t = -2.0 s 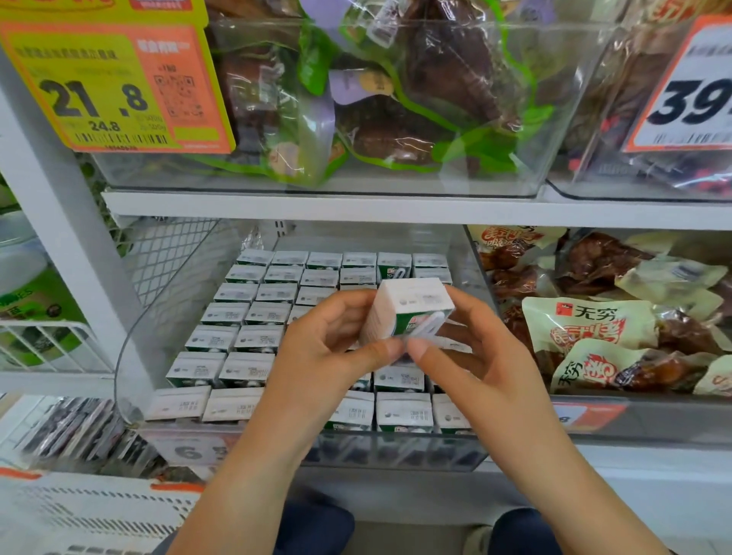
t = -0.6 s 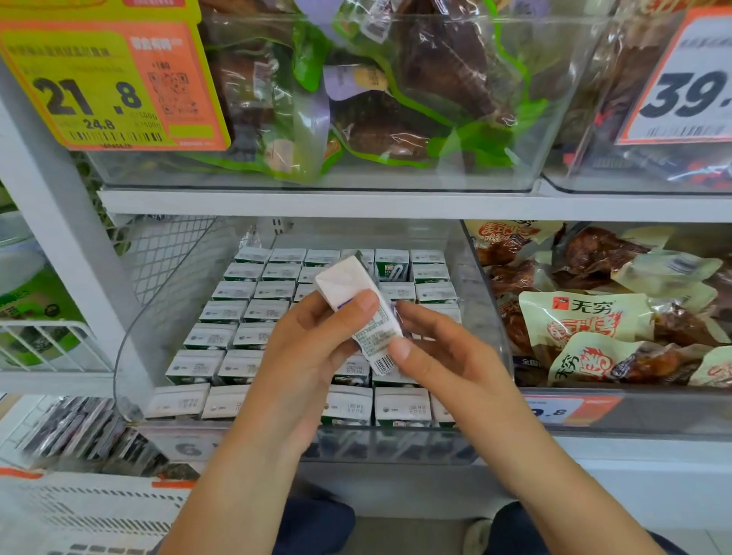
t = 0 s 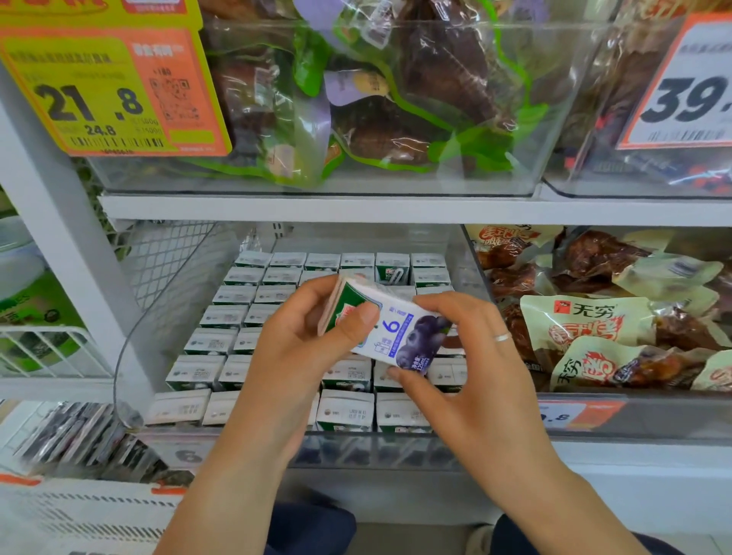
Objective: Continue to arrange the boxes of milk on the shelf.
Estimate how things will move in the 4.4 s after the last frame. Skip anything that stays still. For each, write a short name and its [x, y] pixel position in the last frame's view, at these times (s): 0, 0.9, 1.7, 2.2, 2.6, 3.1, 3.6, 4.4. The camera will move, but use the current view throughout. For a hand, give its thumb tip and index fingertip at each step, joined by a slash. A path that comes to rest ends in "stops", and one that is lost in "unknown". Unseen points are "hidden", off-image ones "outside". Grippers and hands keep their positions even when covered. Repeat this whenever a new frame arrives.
small grape juice carton: [385, 324] [453, 330] [384, 277] [396, 253] [403, 252] [406, 267] [398, 279] [398, 279]
small grape juice carton: [393, 266] [393, 266] [393, 266] [393, 266] [393, 266] [393, 266] [393, 266] [400, 245]
left hand: [374, 317]/[371, 288] [390, 338]/[414, 323] [393, 289]/[371, 258] [408, 260]/[397, 230] [418, 256]/[404, 224] [414, 280]/[409, 244] [383, 258]/[388, 247] [387, 231]/[388, 228]
right hand: [392, 372]/[415, 305] [408, 349]/[454, 271] [473, 298]/[485, 269] [467, 302]/[490, 256] [466, 302]/[491, 255] [463, 305]/[489, 256] stops

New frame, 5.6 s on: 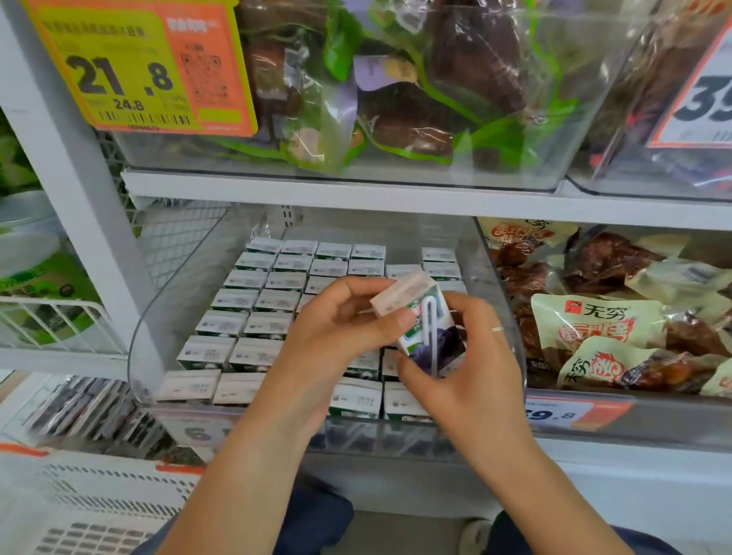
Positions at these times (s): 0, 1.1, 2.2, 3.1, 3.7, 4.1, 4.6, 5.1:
small grape juice carton: [420, 324] [407, 309] [407, 311] [404, 299] [438, 302] [451, 311] [404, 307] [395, 304]
left hand: [419, 316]/[404, 287] [360, 272]/[390, 278] [374, 277]/[391, 279] [380, 280]/[397, 284] [399, 307]/[409, 303] [403, 311]/[419, 306] [398, 328]/[384, 274] [380, 298]/[378, 269]
right hand: [390, 355]/[422, 307] [385, 353]/[425, 282] [409, 353]/[435, 300] [431, 318]/[434, 286] [439, 308]/[470, 271] [432, 319]/[477, 279] [461, 295]/[409, 312] [438, 307]/[413, 315]

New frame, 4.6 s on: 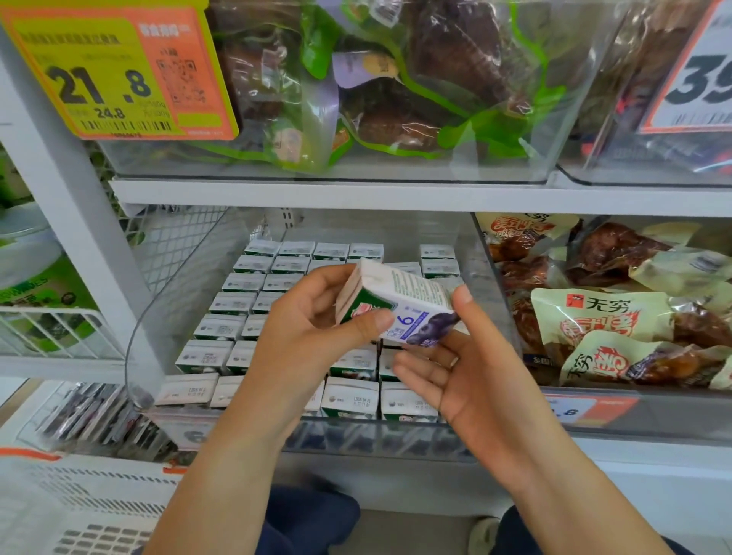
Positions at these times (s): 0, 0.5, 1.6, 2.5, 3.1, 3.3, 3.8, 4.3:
small grape juice carton: [397, 306] [388, 303] [397, 236] [401, 252] stops
small grape juice carton: [437, 251] [437, 251] [437, 251] [437, 251] [440, 253] [440, 251] [439, 234] [394, 322]
left hand: [388, 328]/[375, 273] [369, 297]/[369, 268] [406, 229]/[395, 209] [401, 246]/[398, 236] [433, 255]/[415, 249] [431, 251]/[421, 243] [400, 216]/[409, 212] [339, 271]/[374, 282]
right hand: [452, 292]/[403, 311] [428, 305]/[405, 313] [477, 306]/[501, 273] [484, 301]/[506, 259] [486, 304]/[505, 263] [483, 303]/[504, 265] [490, 298]/[500, 268] [397, 344]/[406, 293]

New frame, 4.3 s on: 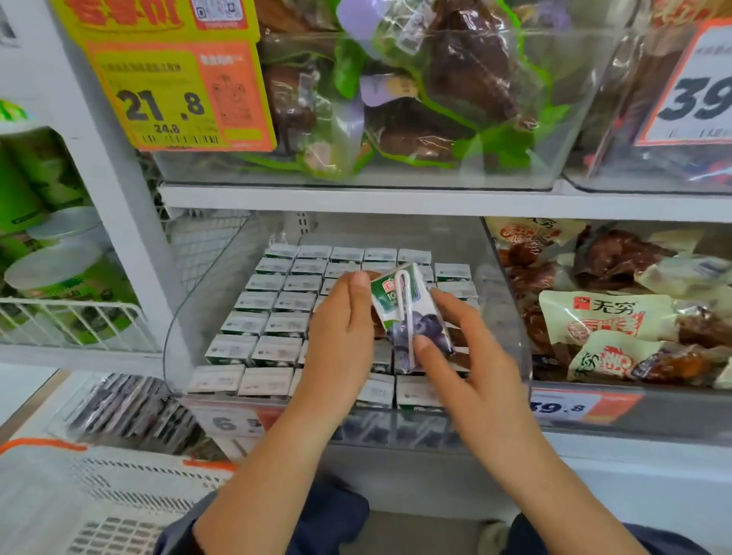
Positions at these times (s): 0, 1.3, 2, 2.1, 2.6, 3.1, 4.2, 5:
small grape juice carton: [411, 317] [432, 318] [427, 310] [423, 306] [414, 299] [429, 303] [417, 296] [435, 299]
left hand: [359, 271]/[391, 282] [416, 299]/[427, 269] [393, 281]/[401, 262] [393, 282]/[400, 261] [391, 271]/[419, 280] [394, 272]/[411, 278] [394, 268]/[417, 269] [391, 302]/[407, 251]
right hand: [413, 338]/[421, 291] [442, 339]/[447, 292] [410, 356]/[439, 288] [427, 351]/[440, 288] [424, 333]/[429, 288] [410, 359]/[449, 280] [430, 361]/[442, 306] [430, 356]/[462, 298]

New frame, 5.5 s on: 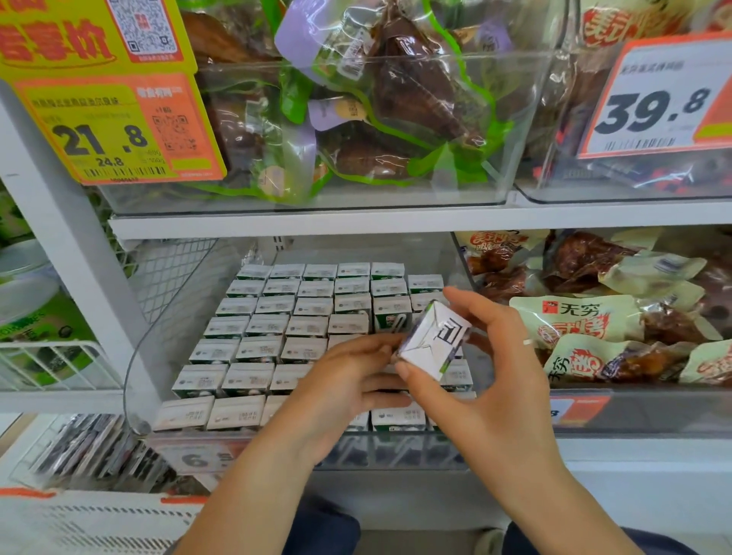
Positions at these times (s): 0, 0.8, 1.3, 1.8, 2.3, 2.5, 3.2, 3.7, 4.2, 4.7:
small grape juice carton: [433, 339] [438, 310] [406, 255] [417, 256] [420, 256] [424, 264] [423, 272] stops
small grape juice carton: [426, 283] [426, 283] [426, 283] [426, 283] [426, 283] [426, 283] [427, 283] [434, 264] [399, 341] [394, 341]
left hand: [393, 354]/[416, 340] [401, 326]/[396, 284] [393, 246]/[392, 241] [418, 255]/[418, 237] [416, 252]/[419, 235] [423, 266]/[424, 247] [420, 287]/[416, 271] [414, 241]/[415, 234] [361, 303]/[377, 300] [374, 332]/[367, 302]
right hand: [400, 365]/[443, 288] [501, 300]/[461, 310] [474, 308]/[480, 330] [466, 308]/[476, 317] [463, 309]/[477, 321] [466, 308]/[476, 319] [465, 310]/[475, 314] [471, 306]/[478, 310] [374, 383]/[401, 305] [372, 399]/[404, 321]

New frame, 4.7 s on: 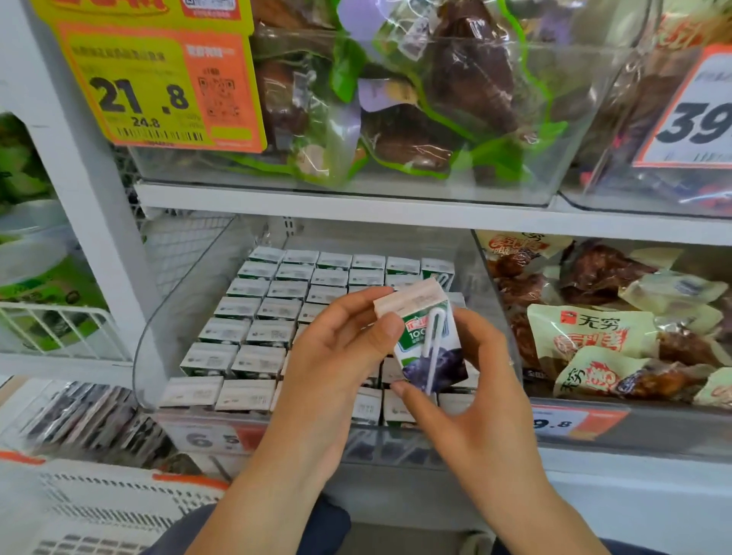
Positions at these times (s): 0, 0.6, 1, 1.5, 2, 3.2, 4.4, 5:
small grape juice carton: [424, 338] [407, 339] [425, 336] [417, 331] [426, 329] [433, 328] [448, 352] [455, 272]
left hand: [407, 326]/[395, 295] [355, 294]/[389, 305] [383, 306]/[401, 307] [371, 314]/[394, 295] [381, 312]/[405, 294] [389, 328]/[402, 314] [445, 384]/[434, 323] [441, 290]/[443, 254]
right hand: [389, 394]/[435, 318] [384, 414]/[427, 318] [396, 385]/[436, 306] [405, 386]/[424, 318] [420, 374]/[435, 312] [461, 350]/[428, 331] [436, 376]/[458, 308] [493, 319]/[492, 303]

